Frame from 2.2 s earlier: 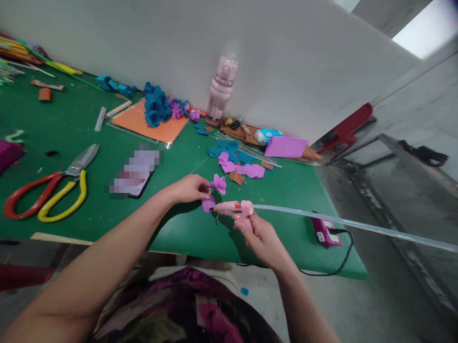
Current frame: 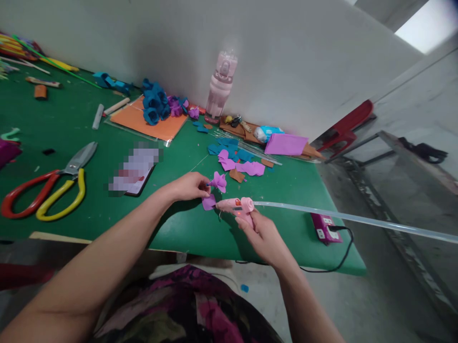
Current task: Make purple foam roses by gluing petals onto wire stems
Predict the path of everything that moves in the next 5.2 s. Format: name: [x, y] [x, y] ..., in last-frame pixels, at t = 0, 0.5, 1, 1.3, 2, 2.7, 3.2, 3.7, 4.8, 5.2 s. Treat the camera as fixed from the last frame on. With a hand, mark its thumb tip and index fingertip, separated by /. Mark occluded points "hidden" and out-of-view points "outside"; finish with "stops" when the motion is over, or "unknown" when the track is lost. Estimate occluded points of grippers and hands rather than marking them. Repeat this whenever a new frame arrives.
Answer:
pink hot glue gun: [240, 207] [241, 206] [241, 207] [239, 208] [249, 208] [263, 201] [267, 195] stops
purple foam rose on wire stem: [219, 182] [219, 182] [219, 182] [219, 182] [218, 180] [212, 167] [210, 166] [220, 170] [216, 136] [220, 153]
purple foam petal: [208, 202] [209, 202] [208, 202] [208, 202] [209, 201] [211, 194] [213, 193] [216, 196] [231, 156] [236, 154]
left hand: [211, 196]/[207, 196] [210, 197]/[207, 196] [210, 196]/[207, 197] [210, 197]/[207, 196] [212, 196]/[207, 196] [213, 188]/[208, 187] [212, 188]/[207, 186] [219, 190]/[217, 189] [218, 151]/[209, 153] [215, 158]/[214, 159]
right hand: [240, 219]/[234, 211] [241, 218]/[236, 209] [240, 220]/[236, 211] [239, 219]/[234, 212] [248, 216]/[245, 227] [260, 212]/[257, 214] [263, 202]/[266, 209] [240, 186]/[232, 188] [235, 159]/[235, 162] [242, 155]/[239, 158]

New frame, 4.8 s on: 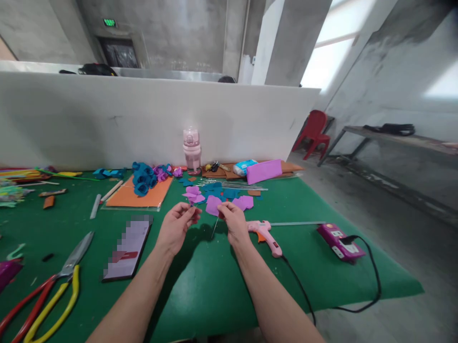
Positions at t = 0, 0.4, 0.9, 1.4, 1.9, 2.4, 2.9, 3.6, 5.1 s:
purple foam rose on wire stem: [193, 195] [202, 208] [198, 206] [194, 207] [197, 205] [206, 205] [207, 205] [207, 205] [203, 205]
left hand: [197, 208]/[192, 211] [198, 213]/[198, 215] [197, 215]/[197, 213] [199, 215]/[197, 212] [204, 216]/[202, 218] [210, 220]/[206, 222] [210, 220]/[206, 222] [210, 220]/[206, 222] [205, 216]/[204, 214]
right hand: [218, 206]/[219, 209] [221, 202]/[220, 205] [224, 201]/[223, 204] [222, 202]/[221, 204] [217, 204]/[217, 207] [217, 204]/[218, 208] [216, 205]/[217, 208] [214, 205]/[215, 208] [212, 214]/[208, 207]

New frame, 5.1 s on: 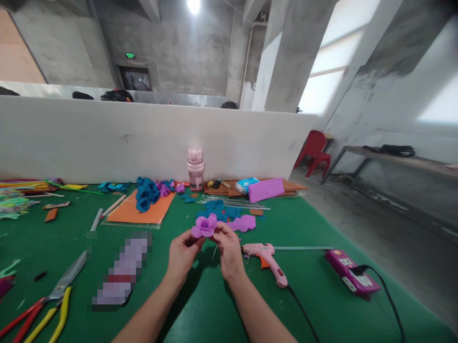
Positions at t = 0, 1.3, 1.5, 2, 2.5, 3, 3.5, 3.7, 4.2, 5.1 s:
left hand: [207, 238]/[205, 235] [209, 242]/[205, 243] [209, 242]/[205, 245] [209, 242]/[204, 245] [209, 242]/[205, 244] [209, 242]/[205, 245] [208, 242]/[203, 245] [208, 243]/[204, 245] [208, 242]/[206, 242] [203, 236]/[202, 233]
right hand: [213, 235]/[210, 228] [208, 238]/[209, 229] [209, 238]/[208, 229] [211, 240]/[208, 227] [208, 234]/[207, 231] stops

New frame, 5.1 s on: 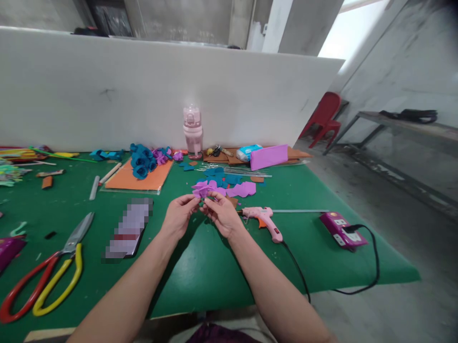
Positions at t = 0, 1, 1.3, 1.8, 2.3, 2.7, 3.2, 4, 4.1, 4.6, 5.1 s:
pink hot glue gun: [263, 214] [263, 214] [263, 214] [263, 214] [263, 214] [263, 216] [262, 211] [235, 204] stops
purple foam rose on wire stem: [202, 190] [201, 192] [202, 190] [185, 189] [185, 186] [193, 189] [194, 191] [199, 191] stops
left hand: [202, 199]/[201, 197] [202, 199]/[200, 198] [203, 201]/[203, 193] [194, 197]/[194, 187] [196, 195]/[193, 192] [200, 200]/[196, 198] [203, 201]/[201, 197] stops
right hand: [204, 200]/[207, 194] [203, 202]/[206, 196] [203, 202]/[207, 189] [207, 195]/[207, 192] [269, 208]/[265, 209] [270, 229]/[274, 230] [264, 221]/[252, 224] [234, 220]/[229, 214] [233, 220]/[229, 211] stops

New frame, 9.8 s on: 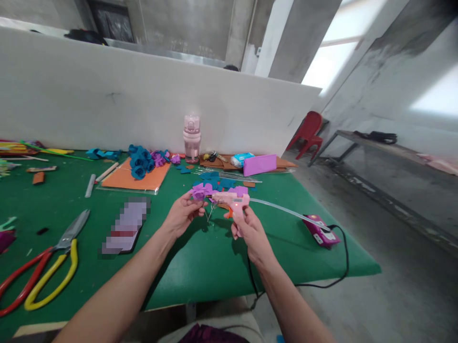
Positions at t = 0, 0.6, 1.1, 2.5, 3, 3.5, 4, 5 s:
pink hot glue gun: [235, 202] [235, 203] [242, 201] [257, 206] [256, 209] [251, 211] stops
purple foam rose on wire stem: [200, 192] [201, 192] [197, 191] [196, 191] [195, 190] [196, 191] [191, 184] [208, 181]
left hand: [206, 204]/[203, 190] [206, 203]/[203, 191] [204, 202]/[201, 192] [203, 201]/[198, 192] [203, 200]/[198, 192] [204, 201]/[196, 194] [198, 196]/[187, 182] [201, 189]/[201, 189]
right hand: [233, 213]/[233, 208] [233, 213]/[233, 208] [241, 213]/[238, 205] [256, 214]/[252, 212] [256, 214]/[257, 220] [252, 206]/[252, 206] [195, 196]/[194, 192] [211, 191]/[210, 189]

